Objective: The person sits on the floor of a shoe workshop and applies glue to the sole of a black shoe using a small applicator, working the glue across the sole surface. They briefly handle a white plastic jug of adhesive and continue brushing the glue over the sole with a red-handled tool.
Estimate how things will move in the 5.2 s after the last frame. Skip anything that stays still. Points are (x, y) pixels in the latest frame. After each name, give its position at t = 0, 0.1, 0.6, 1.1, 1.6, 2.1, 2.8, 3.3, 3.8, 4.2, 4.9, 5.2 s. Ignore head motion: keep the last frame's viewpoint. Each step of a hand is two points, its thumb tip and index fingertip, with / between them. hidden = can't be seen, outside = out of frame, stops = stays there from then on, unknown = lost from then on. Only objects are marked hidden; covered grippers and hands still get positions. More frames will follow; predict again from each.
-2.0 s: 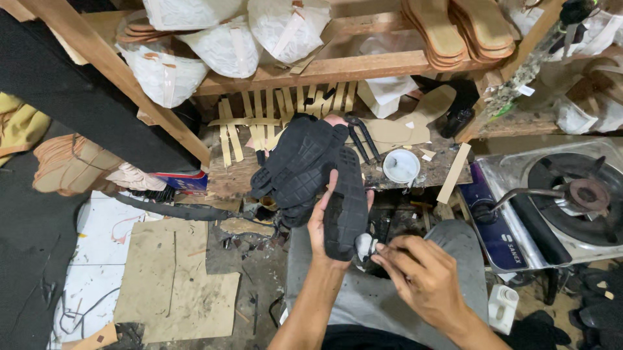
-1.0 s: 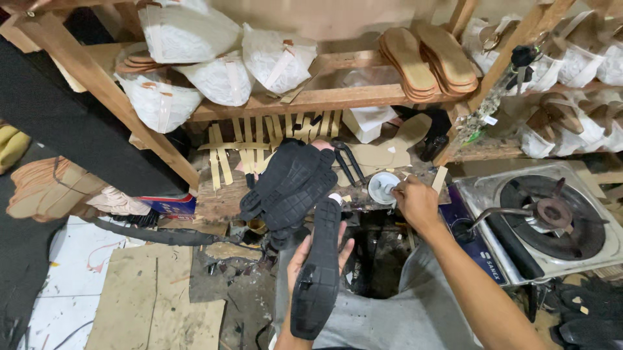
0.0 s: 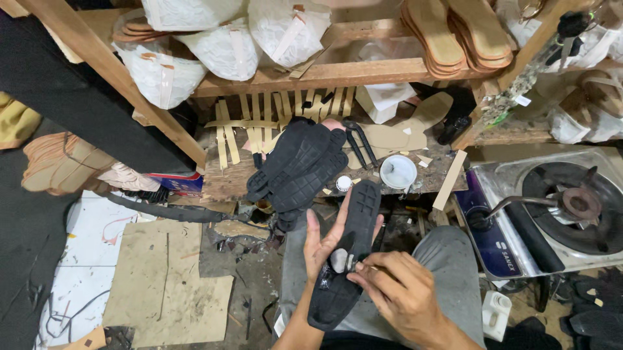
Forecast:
glue applicator with red handle: (351, 262) (365, 240) (384, 215) (382, 218) (398, 216) (398, 219) (389, 213) (399, 236) (367, 259) (381, 235) (367, 251) (357, 267)
black rubber shoe sole: (346, 256) (347, 262) (350, 273) (350, 274) (340, 272) (342, 271) (345, 275) (328, 265) (336, 243) (344, 238) (344, 222) (344, 231)
left hand: (305, 213)/(356, 190) (306, 214)/(361, 192) (308, 220)/(369, 203) (307, 227)/(368, 213) (298, 230)/(359, 209) (293, 227)/(353, 211) (302, 236)/(365, 221) (304, 228)/(343, 214) (303, 224)/(349, 205) (308, 220)/(353, 203) (310, 207)/(346, 182) (307, 209)/(353, 188)
right hand: (357, 270)/(367, 263) (365, 254)/(376, 249) (382, 237)/(394, 232) (385, 230)/(399, 225) (399, 225)/(411, 220) (395, 239)/(408, 234) (391, 227)/(403, 220) (402, 251)/(406, 245) (367, 269)/(380, 266) (382, 249)/(394, 247) (360, 273)/(374, 271) (355, 276)/(370, 277)

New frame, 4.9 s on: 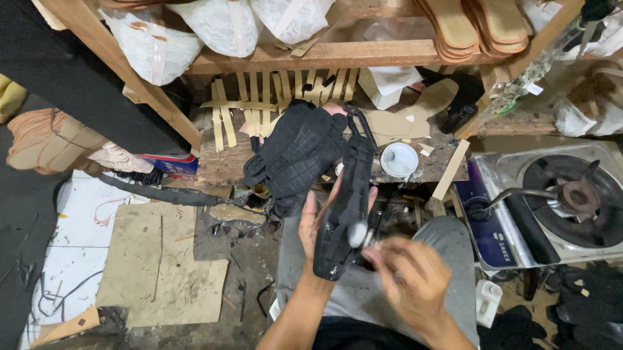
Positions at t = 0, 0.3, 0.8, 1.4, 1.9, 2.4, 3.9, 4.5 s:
glue applicator with red handle: (369, 238) (358, 254) (390, 200) (389, 208) (373, 220) (411, 251) (592, 285) (408, 167)
black rubber shoe sole: (345, 209) (344, 217) (356, 231) (349, 247) (353, 240) (363, 240) hidden hidden
black rubber shoe sole: hidden hidden hidden hidden hidden hidden (301, 185) (296, 253)
left hand: (310, 192)/(348, 167) (307, 194)/(355, 174) (307, 206)/(365, 189) (296, 221)/(361, 205) (304, 213)/(359, 195) (333, 219)/(366, 200) (289, 171)/(315, 163) (274, 252)/(296, 216)
right hand: (361, 260)/(375, 259) (355, 263)/(371, 265) (381, 225)/(395, 225) (395, 214)/(409, 213) (371, 239)/(384, 238) (395, 255)/(399, 234) (591, 293)/(595, 290) (401, 165)/(402, 162)

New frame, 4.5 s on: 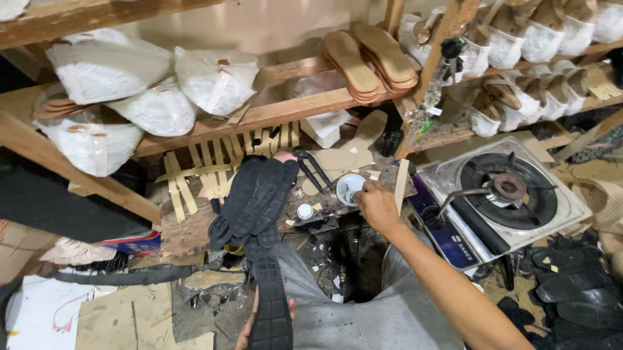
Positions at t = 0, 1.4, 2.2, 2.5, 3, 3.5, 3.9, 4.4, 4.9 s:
glue applicator with red handle: (357, 195) (324, 262) (310, 283) (322, 287) (320, 285) (339, 242) (361, 192) (349, 203) (313, 281)
black rubber shoe sole: (271, 306) (322, 247) (307, 237) (292, 232) (298, 240) (298, 247) (275, 291) (288, 289) (310, 276)
left hand: (247, 311)/(264, 268) (306, 242)/(317, 210) (284, 229)/(292, 199) (271, 228)/(283, 198) (274, 230)/(292, 199) (274, 241)/(296, 210) (254, 274)/(264, 250) (271, 264)/(282, 228) (267, 244)/(300, 210)
right hand: (351, 195)/(351, 192) (332, 279)/(333, 266) (323, 306)/(320, 293) (331, 298)/(333, 287) (334, 291)/(336, 281) (352, 258)/(355, 249) (360, 191)/(362, 186) (355, 211)/(356, 204) (324, 289)/(323, 276)

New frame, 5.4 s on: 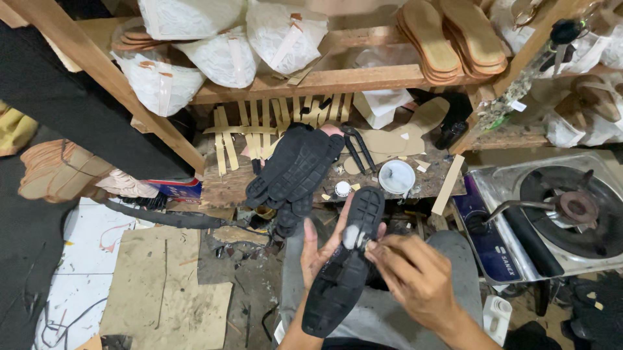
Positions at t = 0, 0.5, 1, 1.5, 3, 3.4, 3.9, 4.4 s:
glue applicator with red handle: (362, 240) (368, 229) (379, 209) (390, 207) (408, 177) (379, 204) (366, 243) (374, 229)
black rubber shoe sole: (345, 264) (342, 272) (339, 275) (337, 273) (332, 272) (325, 247) (337, 237) (340, 226)
left hand: (302, 219)/(355, 195) (300, 226)/(359, 204) (298, 230)/(358, 205) (286, 227)/(347, 203) (310, 247)/(339, 228) (291, 228)/(329, 208) (301, 213)/(344, 193) (303, 209)/(342, 188)
right hand: (369, 257)/(374, 245) (379, 239)/(384, 229) (387, 223)/(393, 211) (397, 229)/(402, 219) (409, 179)/(410, 175) (391, 211)/(392, 204) (376, 258)/(379, 250) (378, 247)/(382, 238)

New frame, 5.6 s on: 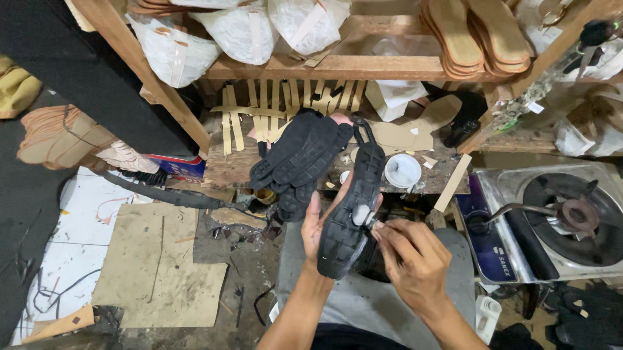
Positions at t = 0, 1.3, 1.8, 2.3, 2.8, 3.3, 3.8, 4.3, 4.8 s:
glue applicator with red handle: (371, 220) (389, 207) (343, 266) (433, 267) (526, 342) outside (556, 296) (412, 178) (425, 167)
black rubber shoe sole: (350, 214) (341, 241) (337, 242) (380, 254) (456, 314) outside hidden hidden hidden
black rubber shoe sole: hidden hidden hidden (306, 153) (306, 153) (306, 153) (283, 207) (339, 283) (319, 255)
left hand: (312, 191)/(355, 170) (315, 244)/(358, 203) (310, 225)/(346, 208) (367, 241)/(390, 217) (402, 250)/(413, 233) (297, 182)/(290, 156) (283, 197)/(266, 173) (334, 283)/(346, 255) (304, 240)/(324, 218)
right hand: (368, 245)/(374, 241) (403, 215)/(408, 209) (358, 276)/(363, 265) (420, 260)/(398, 247) (517, 332)/(492, 309) outside (550, 291)/(554, 288) (414, 179)/(414, 173) (424, 169)/(428, 164)

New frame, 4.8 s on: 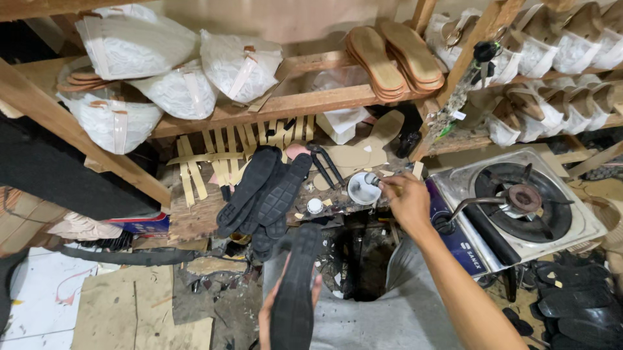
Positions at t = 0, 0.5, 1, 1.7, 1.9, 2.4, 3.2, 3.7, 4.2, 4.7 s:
glue applicator with red handle: (380, 183) (342, 243) (327, 268) (322, 286) (335, 288) (327, 293) (349, 252) (376, 182) (363, 193) (331, 284)
black rubber shoe sole: (295, 292) (334, 253) (330, 248) (317, 245) (308, 243) (312, 241) (319, 241) (298, 263) (294, 250) (313, 256)
left hand: (278, 280)/(294, 252) (318, 239)/(323, 212) (312, 237)/(318, 208) (298, 230)/(301, 207) (290, 228)/(295, 205) (288, 225)/(302, 199) (294, 228)/(316, 200) (276, 239)/(296, 209) (278, 221)/(293, 196) (302, 230)/(320, 199)
right hand: (379, 185)/(381, 179) (350, 259)/(348, 246) (341, 282)/(338, 267) (338, 302)/(333, 289) (344, 305)/(341, 291) (347, 301)/(341, 285) (357, 275)/(357, 264) (380, 192)/(382, 184) (363, 198)/(364, 190) (344, 282)/(342, 270)

